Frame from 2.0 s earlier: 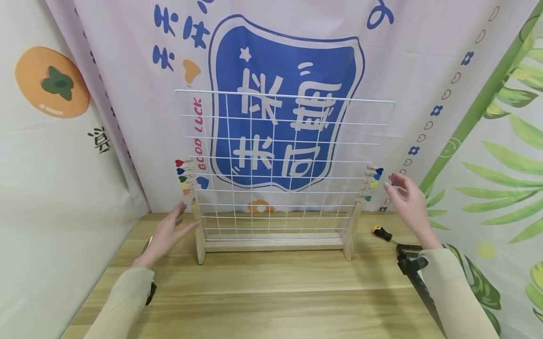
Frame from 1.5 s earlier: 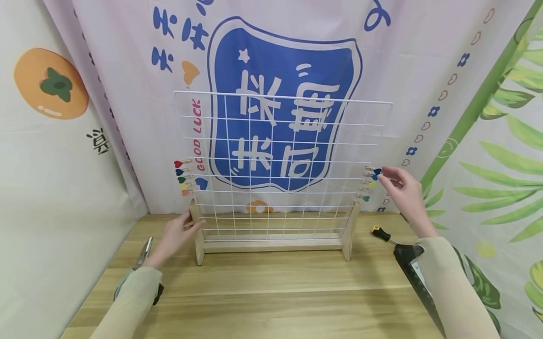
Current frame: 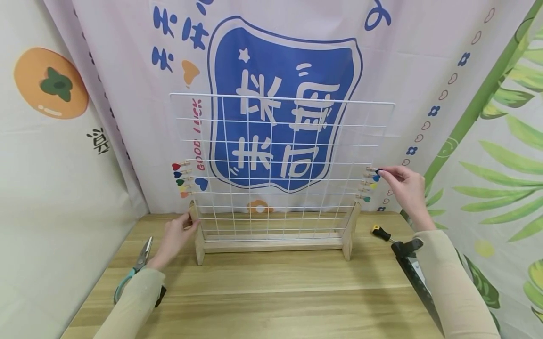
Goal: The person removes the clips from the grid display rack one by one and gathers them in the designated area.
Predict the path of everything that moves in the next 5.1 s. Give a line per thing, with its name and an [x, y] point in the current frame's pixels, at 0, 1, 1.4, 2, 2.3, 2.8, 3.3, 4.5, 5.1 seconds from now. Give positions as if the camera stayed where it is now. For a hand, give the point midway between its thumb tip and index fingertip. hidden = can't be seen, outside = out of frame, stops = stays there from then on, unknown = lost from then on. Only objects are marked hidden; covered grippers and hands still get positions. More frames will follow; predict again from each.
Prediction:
navy heart wooden clip: [374, 170] [386, 174] [388, 194] [352, 234] [333, 252] [319, 269] stops
right hand: [373, 171] [385, 175] [386, 196] [348, 236] [329, 252] [314, 265] [312, 269] [378, 177] [370, 177]

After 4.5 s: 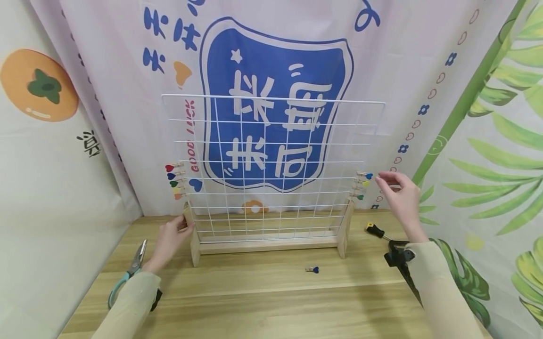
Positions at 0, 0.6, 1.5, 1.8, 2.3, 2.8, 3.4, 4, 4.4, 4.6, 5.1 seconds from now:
bright blue heart wooden clip: [366, 175] [365, 176] [370, 188] [358, 215] [339, 252] [330, 268] stops
right hand: [370, 176] [363, 175] [370, 188] [357, 214] [335, 251] [327, 265] [326, 265] [359, 201] [360, 186] stops

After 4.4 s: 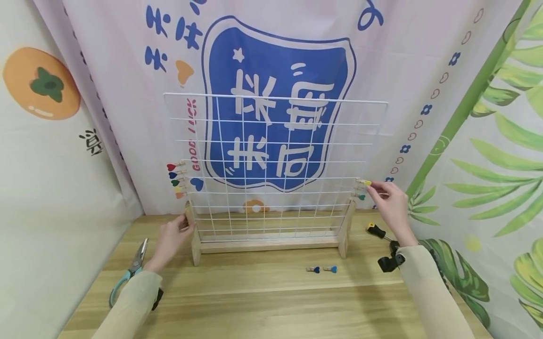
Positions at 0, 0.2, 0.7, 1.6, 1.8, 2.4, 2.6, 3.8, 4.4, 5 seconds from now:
yellow heart wooden clip: [365, 182] [364, 182] [364, 181] [350, 229] [335, 250] [315, 278] [315, 281] stops
right hand: [361, 186] [362, 185] [364, 185] [348, 232] [333, 252] [311, 276] [311, 279] [325, 256] [362, 194] [359, 191]

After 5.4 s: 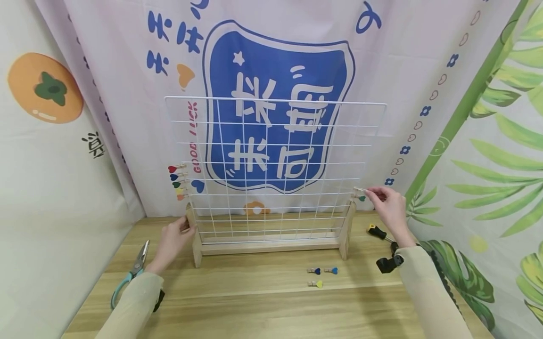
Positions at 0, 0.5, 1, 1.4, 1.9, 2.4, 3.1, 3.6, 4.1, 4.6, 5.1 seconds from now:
white heart wooden clip: [361, 190] [367, 192] [358, 224] [344, 255] [333, 280] stops
right hand: [360, 191] [366, 194] [357, 226] [342, 255] [332, 277] [330, 281] [339, 247] [356, 202] [355, 200] [357, 200] [361, 202]

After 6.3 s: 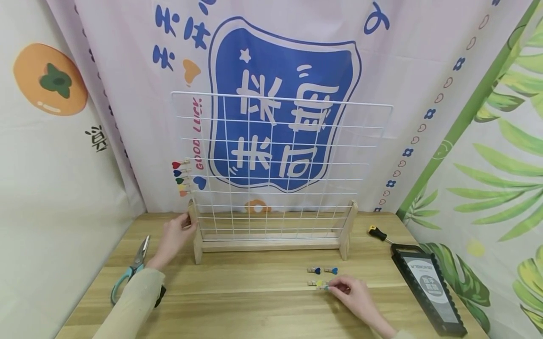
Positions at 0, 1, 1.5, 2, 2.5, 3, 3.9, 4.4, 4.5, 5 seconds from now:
teal heart wooden clip: [322, 287] [317, 299] stops
left hand: [189, 219] [189, 219] [189, 219] [189, 220] [189, 220] [189, 219] [163, 179] [168, 163] stops
right hand: [320, 286] [313, 298] [323, 275] [352, 221] [342, 212] stops

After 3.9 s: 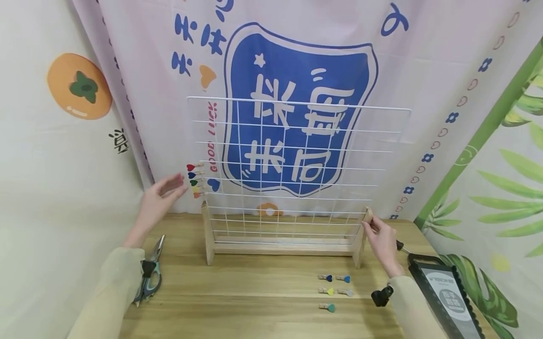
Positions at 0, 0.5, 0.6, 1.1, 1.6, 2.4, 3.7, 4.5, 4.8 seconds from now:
red heart wooden clip: [194, 167] [195, 167] [195, 167] [196, 165] [192, 165] [178, 196] [229, 262] [232, 271] [233, 271]
left hand: [178, 180] [183, 165] [185, 165] [183, 165] [179, 165] [166, 198] [218, 261] [221, 269] [222, 272]

